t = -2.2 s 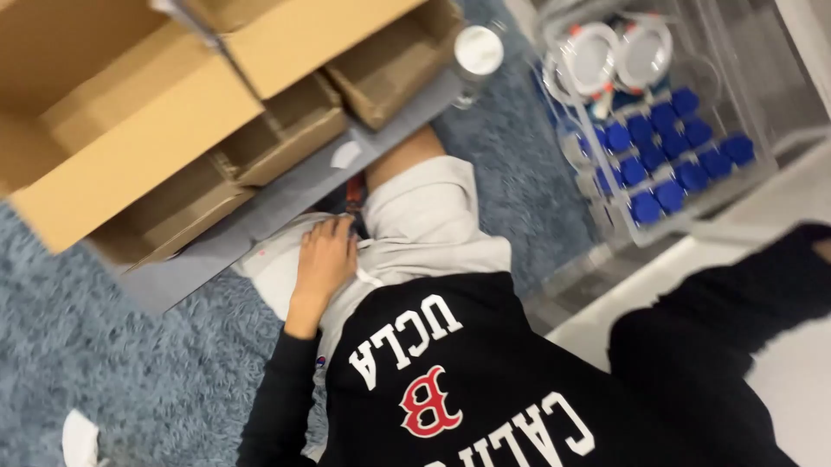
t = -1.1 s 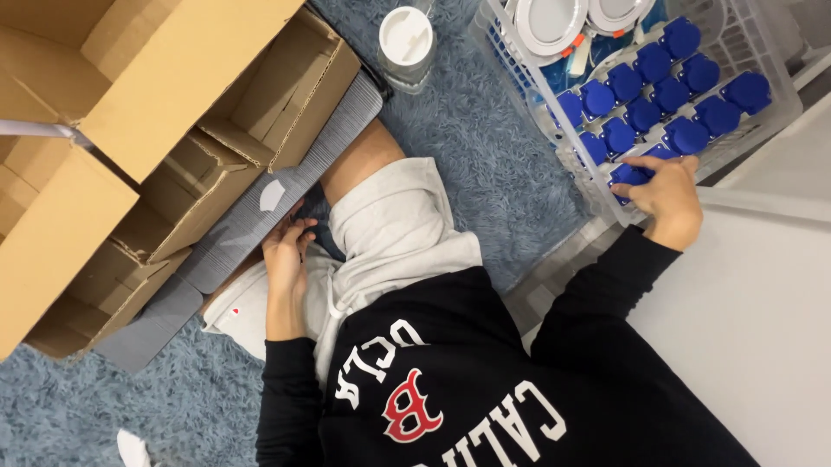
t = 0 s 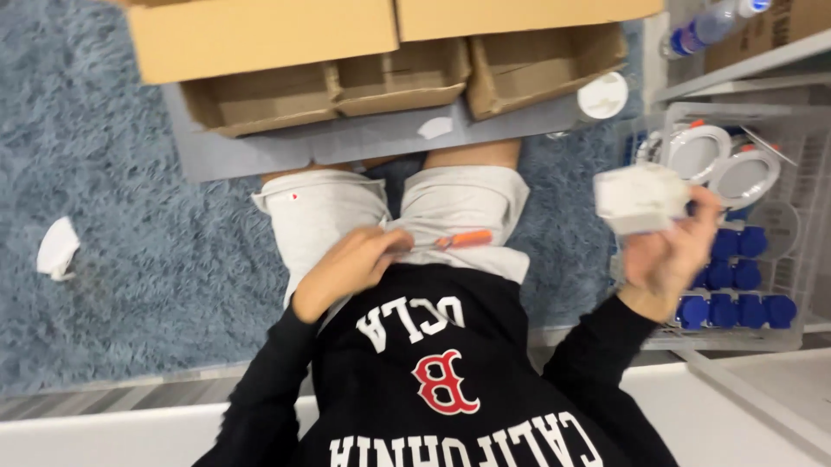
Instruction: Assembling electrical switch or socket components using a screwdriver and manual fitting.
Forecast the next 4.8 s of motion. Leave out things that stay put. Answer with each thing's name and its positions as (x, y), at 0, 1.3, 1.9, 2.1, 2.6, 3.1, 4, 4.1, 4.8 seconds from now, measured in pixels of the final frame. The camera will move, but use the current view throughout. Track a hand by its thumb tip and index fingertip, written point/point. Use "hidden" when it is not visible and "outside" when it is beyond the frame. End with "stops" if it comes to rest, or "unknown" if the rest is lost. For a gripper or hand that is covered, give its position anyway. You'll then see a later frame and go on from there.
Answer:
white and blue electrical socket: (643, 198) (358, 170) (367, 175) (367, 175) (372, 173) (370, 170) (390, 163) (390, 165) (386, 153)
orange-handled screwdriver: (448, 241) (428, 244) stops
left hand: (392, 256)/(408, 246) (367, 163)/(364, 149) (360, 168)/(365, 147) (364, 167)/(363, 153) (363, 173)/(362, 160) (378, 172)/(366, 149) (387, 112)/(374, 101) (388, 110)/(374, 98) (425, 237)/(418, 222)
right hand: (654, 228)/(689, 193) (373, 183)/(380, 141) (377, 182)/(383, 142) (376, 185)/(381, 143) (376, 184)/(381, 144) (381, 182)/(384, 144) (376, 184)/(386, 143) (376, 185)/(387, 143) (428, 225)/(427, 206)

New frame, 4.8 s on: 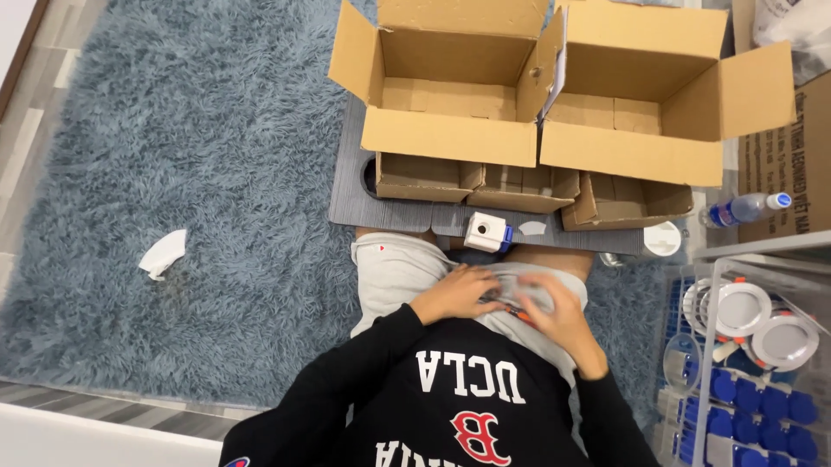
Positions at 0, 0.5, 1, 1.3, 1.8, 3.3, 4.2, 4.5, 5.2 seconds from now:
orange-handled screwdriver: (514, 311) (515, 315) (537, 310) (605, 285) (605, 277) (590, 281) stops
left hand: (506, 308)/(497, 296) (501, 310)/(486, 306) (505, 307)/(506, 301) (492, 241)/(495, 224) (508, 246)/(511, 219) (501, 253)/(509, 222) stops
right hand: (515, 296)/(519, 279) (522, 326)/(523, 313) (542, 325)/(546, 304) (635, 298)/(635, 289) (635, 286)/(634, 281) (620, 278)/(606, 275) (610, 284)/(615, 273) (622, 274)/(608, 277) (616, 280)/(613, 273)

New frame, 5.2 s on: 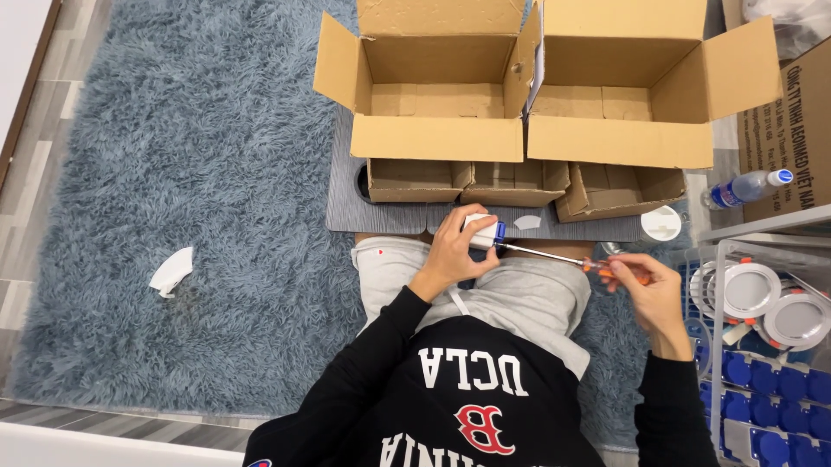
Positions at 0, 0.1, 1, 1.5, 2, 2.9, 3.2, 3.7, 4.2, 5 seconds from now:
orange-handled screwdriver: (588, 265) (591, 263) (592, 267) (588, 268) (588, 265) (597, 264) (608, 257) (605, 258) (599, 261) (589, 264)
left hand: (492, 246)/(493, 219) (492, 246)/(493, 219) (492, 246)/(493, 219) (490, 247)/(495, 218) (488, 248)/(491, 219) (495, 236)/(495, 228) (440, 177)/(443, 169) (490, 254)/(485, 207) (476, 247)/(490, 222) (490, 251)/(496, 223)
right hand: (612, 267)/(609, 260) (612, 271)/(612, 258) (613, 267)/(608, 260) (613, 263)/(604, 263) (598, 278)/(606, 256) (624, 266)/(622, 262) (637, 263)/(635, 258) (634, 270)/(634, 259) (631, 266)/(631, 261) (619, 260)/(611, 262)

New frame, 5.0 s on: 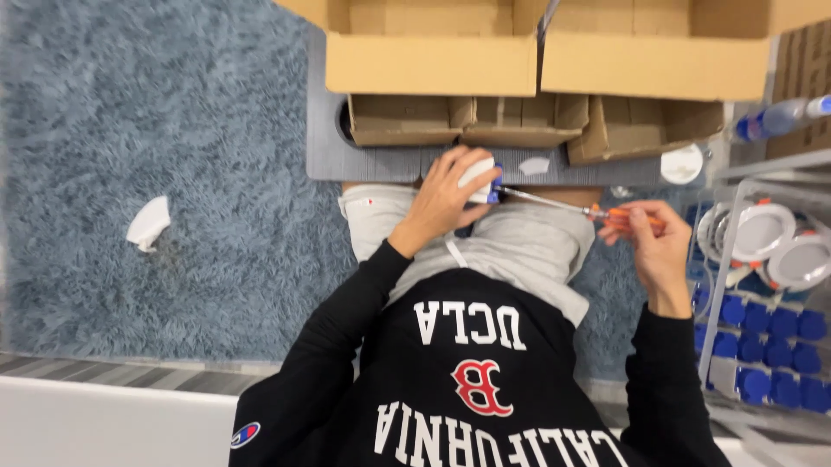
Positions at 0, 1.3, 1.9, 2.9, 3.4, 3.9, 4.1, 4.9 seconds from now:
right hand: (631, 208)/(622, 211) (615, 224)/(613, 216) (623, 215)/(613, 213) (614, 224)/(610, 212) (612, 221)/(611, 212) (612, 215)/(612, 207) (603, 228)/(619, 202) (621, 210)/(609, 206)

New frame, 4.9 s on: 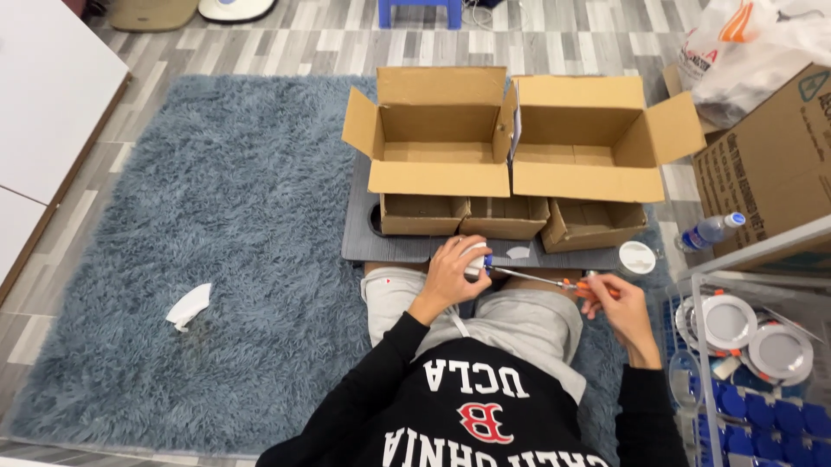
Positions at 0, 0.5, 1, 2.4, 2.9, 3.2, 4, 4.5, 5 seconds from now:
orange-handled screwdriver: (569, 284) (567, 288) (567, 288) (572, 282) (578, 286) (579, 283) (578, 274) (585, 275) (579, 283)
left hand: (484, 273)/(490, 253) (483, 273)/(489, 254) (483, 274)/(489, 254) (485, 271)/(491, 255) (490, 268)/(492, 252) (487, 260)/(495, 255) (484, 265)/(484, 241) (482, 277)/(480, 238) (479, 271)/(483, 255)
right hand: (591, 280)/(582, 279) (588, 281)/(580, 285) (588, 281)/(582, 281) (584, 291)/(588, 277) (597, 286)/(592, 281) (601, 285)/(594, 278) (601, 286)/(598, 270) (623, 279)/(615, 272) (616, 282)/(608, 276)

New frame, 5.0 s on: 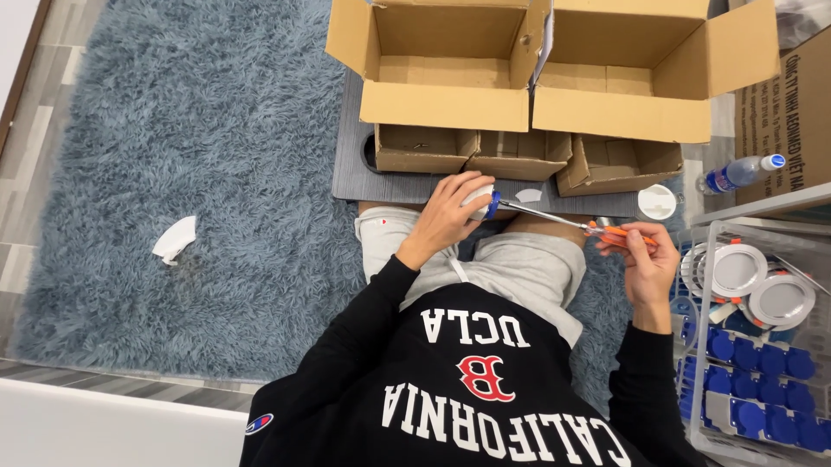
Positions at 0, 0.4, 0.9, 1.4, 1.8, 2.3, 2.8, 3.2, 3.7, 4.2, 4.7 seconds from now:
orange-handled screwdriver: (593, 230) (591, 230) (591, 232) (587, 234) (581, 236) stops
right hand: (636, 231)/(628, 224) (632, 233)/(624, 226) (633, 235)/(626, 228) (626, 233)/(619, 228) (621, 229)/(609, 231) (599, 243)/(602, 226) (597, 241)/(602, 230) (602, 230)/(599, 227) (606, 227)/(598, 225) stops

